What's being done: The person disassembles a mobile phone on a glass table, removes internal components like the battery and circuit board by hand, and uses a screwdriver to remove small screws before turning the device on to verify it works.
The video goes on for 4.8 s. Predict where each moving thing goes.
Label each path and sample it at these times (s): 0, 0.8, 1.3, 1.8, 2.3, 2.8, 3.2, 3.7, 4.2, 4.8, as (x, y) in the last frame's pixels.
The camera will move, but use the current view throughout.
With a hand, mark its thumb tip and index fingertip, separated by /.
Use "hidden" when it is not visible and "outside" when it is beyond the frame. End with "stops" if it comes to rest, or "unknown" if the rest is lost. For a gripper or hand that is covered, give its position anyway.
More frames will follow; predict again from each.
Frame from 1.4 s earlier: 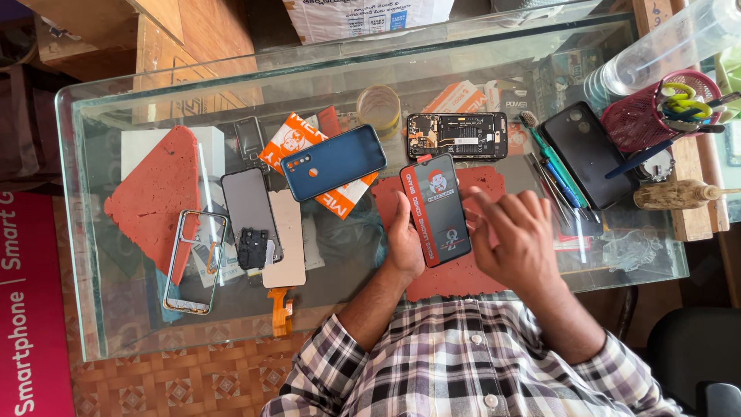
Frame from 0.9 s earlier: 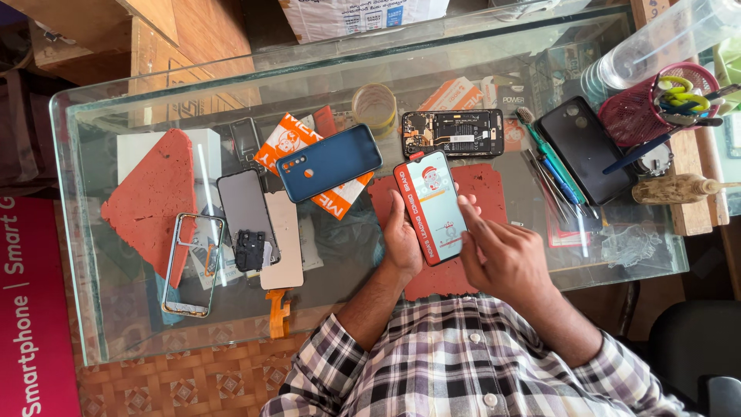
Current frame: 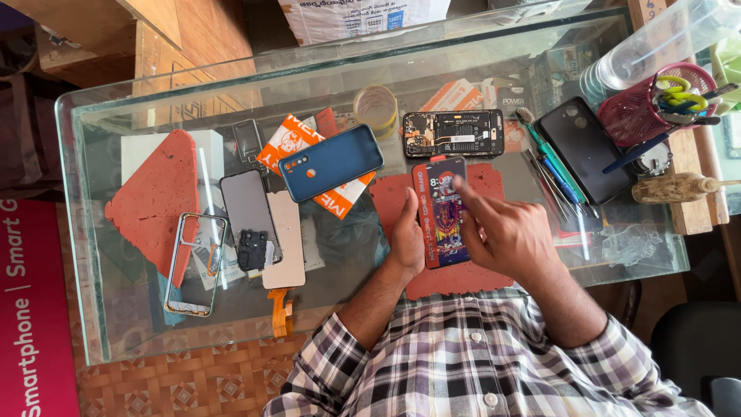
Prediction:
smartphone with red-striped screen film: (442, 211) (427, 203) (418, 197) (415, 199) (415, 199) (414, 198) (415, 200) (417, 202) (427, 204) (430, 205)
left hand: (404, 189)/(450, 188) (380, 187)/(442, 174) (368, 191)/(426, 169) (364, 191)/(424, 171) (365, 192)/(422, 170) (366, 193)/(424, 170) (369, 192)/(424, 171) (374, 192)/(426, 171) (389, 192)/(436, 179) (390, 194)/(439, 176)
right hand: (470, 215)/(460, 185) (454, 249)/(441, 221) (451, 272)/(439, 237) (456, 269)/(443, 238) (462, 260)/(455, 229) (462, 258)/(455, 225) (453, 270)/(442, 237) (442, 264)/(434, 222) (442, 243)/(433, 199) (445, 233)/(429, 184)

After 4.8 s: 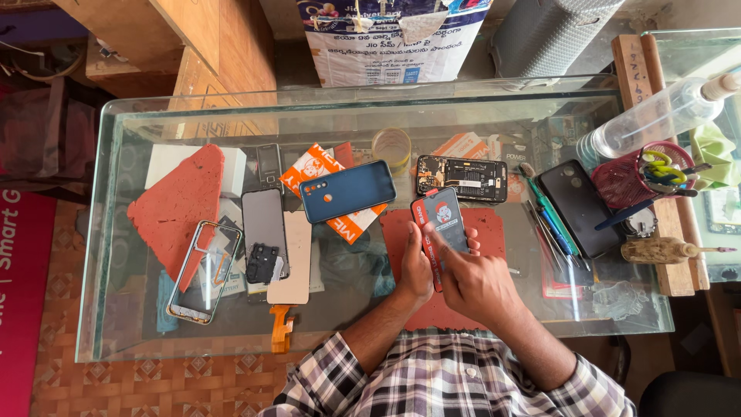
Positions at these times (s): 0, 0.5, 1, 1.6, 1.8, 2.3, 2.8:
left hand: (407, 223)/(453, 212) (410, 227)/(448, 212) (407, 224)/(446, 213) (392, 219)/(446, 210) (391, 220)/(442, 205) (397, 220)/(444, 210) (400, 219)/(449, 211)
right hand: (455, 265)/(446, 217) (453, 253)/(449, 204) (453, 258)/(439, 214) (466, 309)/(457, 268) (471, 306)/(467, 267) (466, 297)/(465, 255) (462, 286)/(469, 248)

